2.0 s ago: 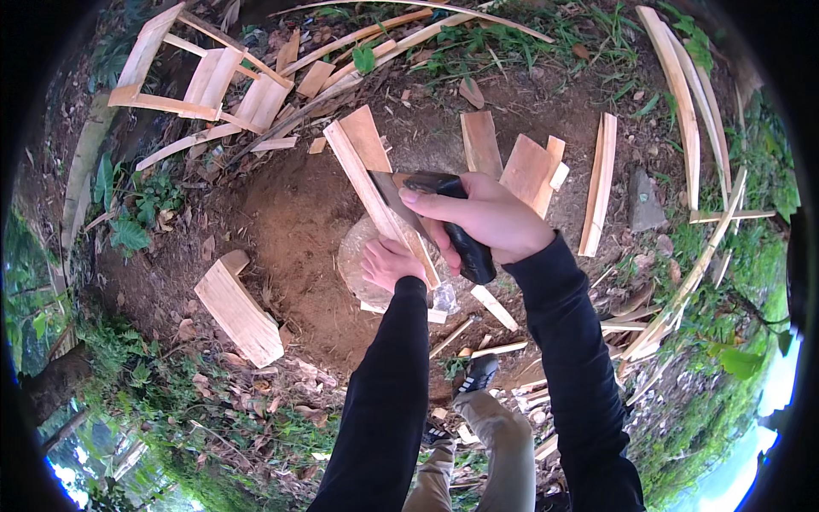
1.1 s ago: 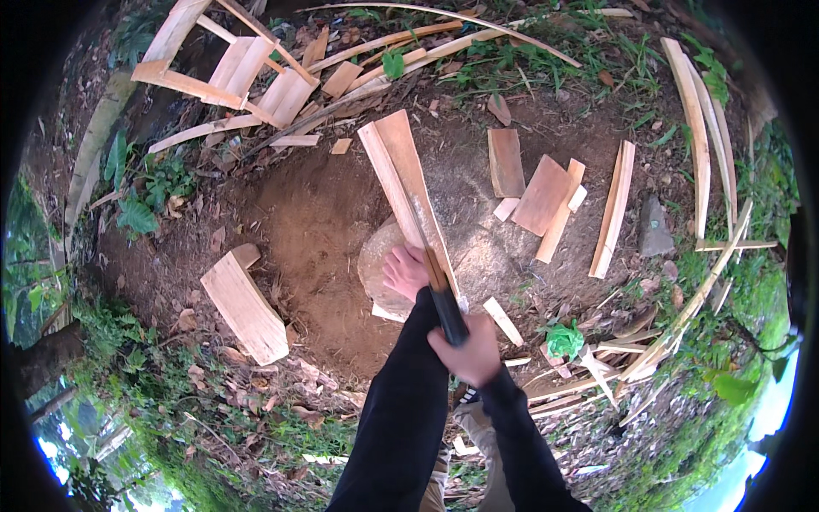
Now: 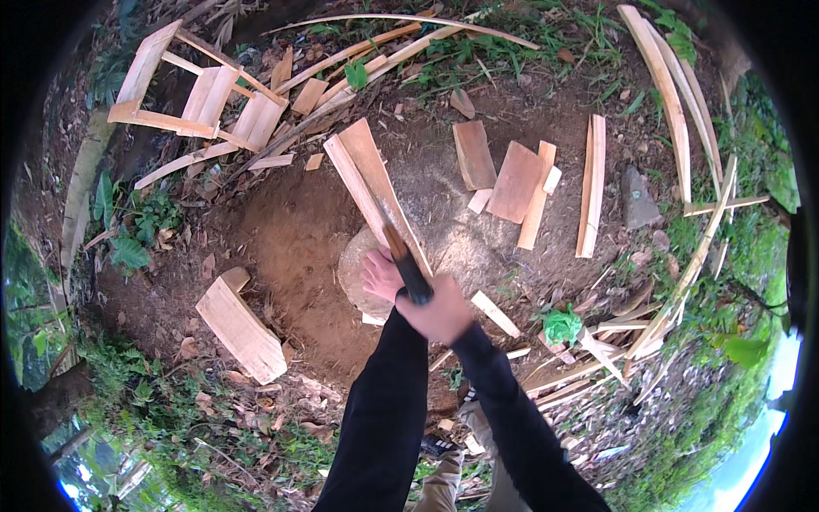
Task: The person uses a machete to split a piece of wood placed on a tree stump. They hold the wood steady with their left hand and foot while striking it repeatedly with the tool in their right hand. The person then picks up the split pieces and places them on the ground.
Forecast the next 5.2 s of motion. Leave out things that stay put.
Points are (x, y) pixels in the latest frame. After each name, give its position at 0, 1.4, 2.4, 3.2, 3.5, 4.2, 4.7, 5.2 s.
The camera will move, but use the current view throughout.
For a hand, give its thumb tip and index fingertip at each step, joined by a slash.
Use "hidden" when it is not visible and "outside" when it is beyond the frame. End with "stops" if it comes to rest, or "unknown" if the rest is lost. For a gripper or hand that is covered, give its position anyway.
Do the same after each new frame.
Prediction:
hand saw with black and wooden handle: (398, 247) (411, 272) (441, 344) (445, 337) (423, 294) (429, 290) (450, 310) (439, 294)
right hand: (403, 299)/(421, 305) (418, 331)/(441, 341) (465, 435)/(473, 435) (466, 427)/(474, 426) (439, 363)/(456, 371) (445, 364)/(459, 360) (484, 398)/(497, 404) (473, 375)/(494, 380)

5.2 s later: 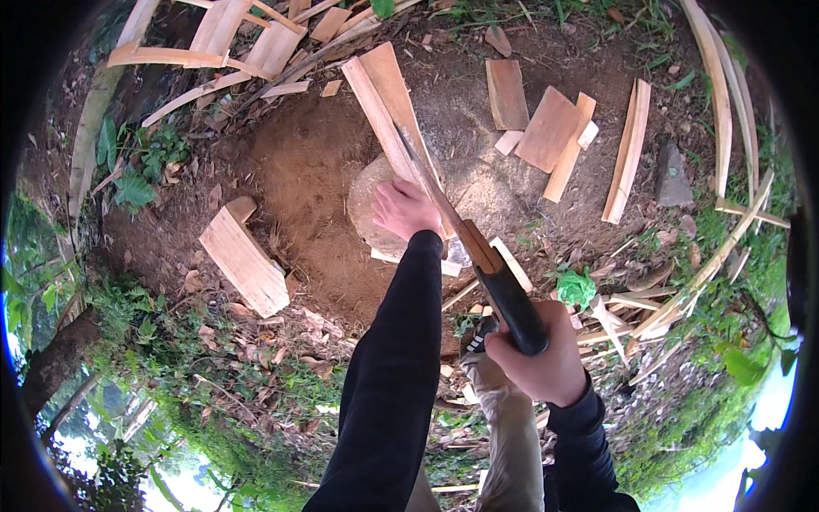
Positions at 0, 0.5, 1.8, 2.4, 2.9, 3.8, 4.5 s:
hand saw with black and wooden handle: (466, 237) (476, 294) (710, 422) (693, 335) (695, 323) (707, 280) (651, 413)
long tapered wooden plank: (394, 131) (416, 169) (441, 263) (550, 395) (492, 388) (348, 328) outside
left hand: (398, 178)/(397, 189) (391, 188)/(392, 179) (416, 297)/(428, 274) (492, 439)/(493, 401) (451, 457)/(448, 400) (285, 393)/(322, 346) (402, 7)/outside
right hand: (492, 337)/(513, 347) (491, 403)/(509, 406) outside (551, 445)/(592, 450) (517, 458)/(571, 472) (595, 443)/(607, 424) (617, 452)/(618, 449)

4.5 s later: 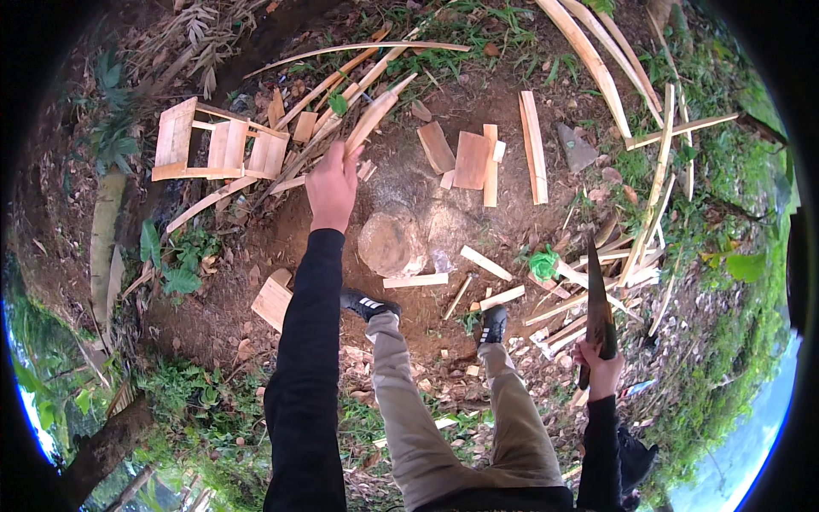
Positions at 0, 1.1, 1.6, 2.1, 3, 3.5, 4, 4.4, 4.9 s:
hand saw with black and wooden handle: (598, 307) (558, 295) (537, 303) (529, 305) (394, 260) (412, 310) (433, 251) (462, 261) (485, 297)
long tapered wooden plank: (369, 122) (339, 228) (367, 250) (398, 241) (390, 241) (390, 241) (405, 240) (384, 228) (397, 218)
left hand: (357, 154)/(343, 148) (340, 232)/(330, 229) (361, 269)/(364, 266) (412, 273)/(425, 266) (392, 320)/(397, 320) (409, 302)/(430, 318) (401, 294)/(416, 285) (336, 239)/(334, 251) (352, 182)/(333, 186)
right hand: (585, 344)/(587, 343) (554, 360)/(561, 367) (538, 367)/(550, 376) (529, 376)/(539, 381) (402, 343)/(410, 328) (412, 339)/(415, 331) (447, 321)/(454, 318) (469, 334)/(476, 335) (491, 377)/(502, 380)

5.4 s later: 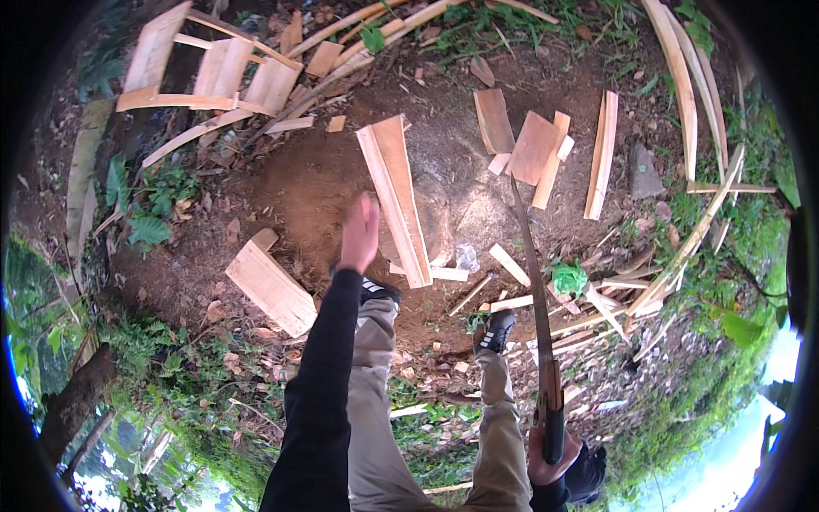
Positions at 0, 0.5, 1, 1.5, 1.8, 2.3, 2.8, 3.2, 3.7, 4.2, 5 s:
hand saw with black and wooden handle: (541, 326) (548, 397) (574, 410) (575, 441) (577, 406) (524, 385) (526, 344) (550, 339) (541, 328) stops
long tapered wooden plank: (395, 198) (395, 198) (395, 198) (395, 198) (395, 198) (395, 198) (390, 205) (398, 204) (390, 204) (407, 175) (405, 165)
left hand: (370, 213)/(359, 206) (437, 472)/(415, 463) (488, 467)/(487, 460) (512, 485)/(511, 480) (489, 462)/(493, 456) (424, 317)/(414, 312) (419, 258)/(398, 257) (429, 243)/(399, 247) (431, 241)/(406, 243) (431, 214)/(405, 213) (438, 205)/(415, 204)
right hand: (532, 433)/(540, 436) (561, 452)/(569, 441) (567, 449)/(574, 446) (568, 458)/(573, 462) (569, 449)/(571, 451) (525, 440)/(527, 443) (518, 408)/(521, 414) (537, 398)/(539, 406) (534, 393)/(536, 400) (529, 392)/(531, 400) (526, 393)/(530, 401)

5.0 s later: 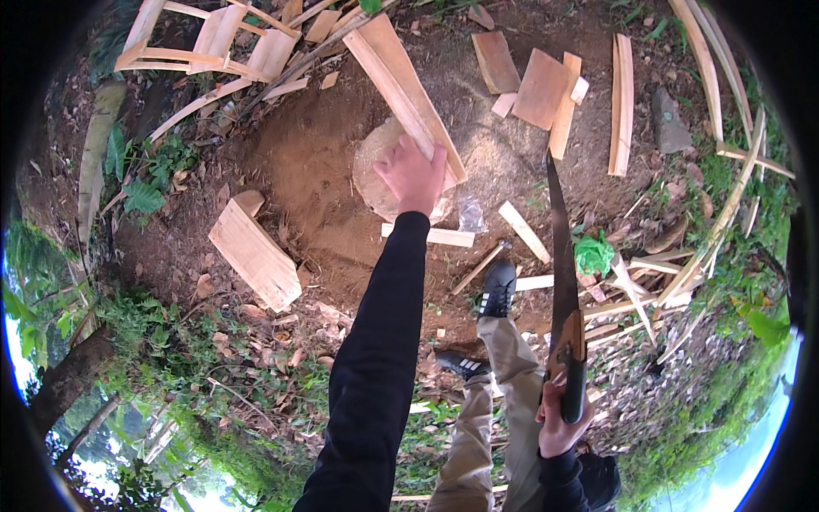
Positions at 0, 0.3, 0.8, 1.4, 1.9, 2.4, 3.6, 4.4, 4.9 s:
hand saw with black and wooden handle: (566, 297) (562, 299) (568, 295) (574, 282) (545, 277) (536, 282) (528, 217) (487, 196) (492, 220)
left hand: (443, 146)/(416, 147) (449, 147)/(419, 146) (442, 149)/(414, 146) (417, 133)/(408, 138) (403, 132)/(402, 141) (397, 128)/(392, 134) stops
right hand: (550, 386)/(554, 397) (548, 384)/(551, 393) (553, 384)/(554, 395) (557, 379)/(560, 389) (557, 390)/(573, 393) (554, 367)/(562, 362) (575, 326)/(593, 335) (521, 302)/(548, 323) (513, 323)/(525, 336)

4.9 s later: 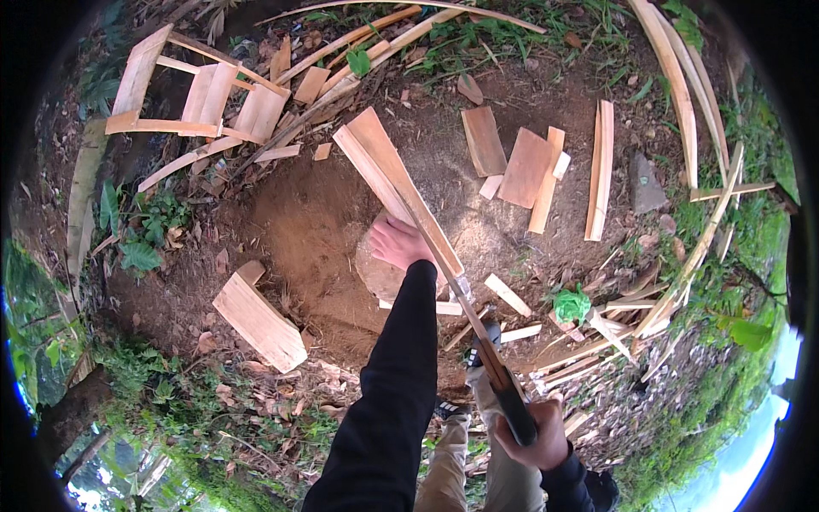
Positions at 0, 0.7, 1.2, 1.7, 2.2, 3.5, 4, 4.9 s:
hand saw with black and wooden handle: (479, 330) (494, 340) (468, 281) (461, 287) (501, 330) (447, 255) (465, 302) (482, 310)
right hand: (495, 410)/(504, 417) (504, 402)/(518, 403) (486, 358)/(499, 360) (488, 366)/(496, 366) (515, 401)/(531, 406) (457, 318)/(475, 322) (487, 388)/(496, 373) (509, 404)/(520, 401)

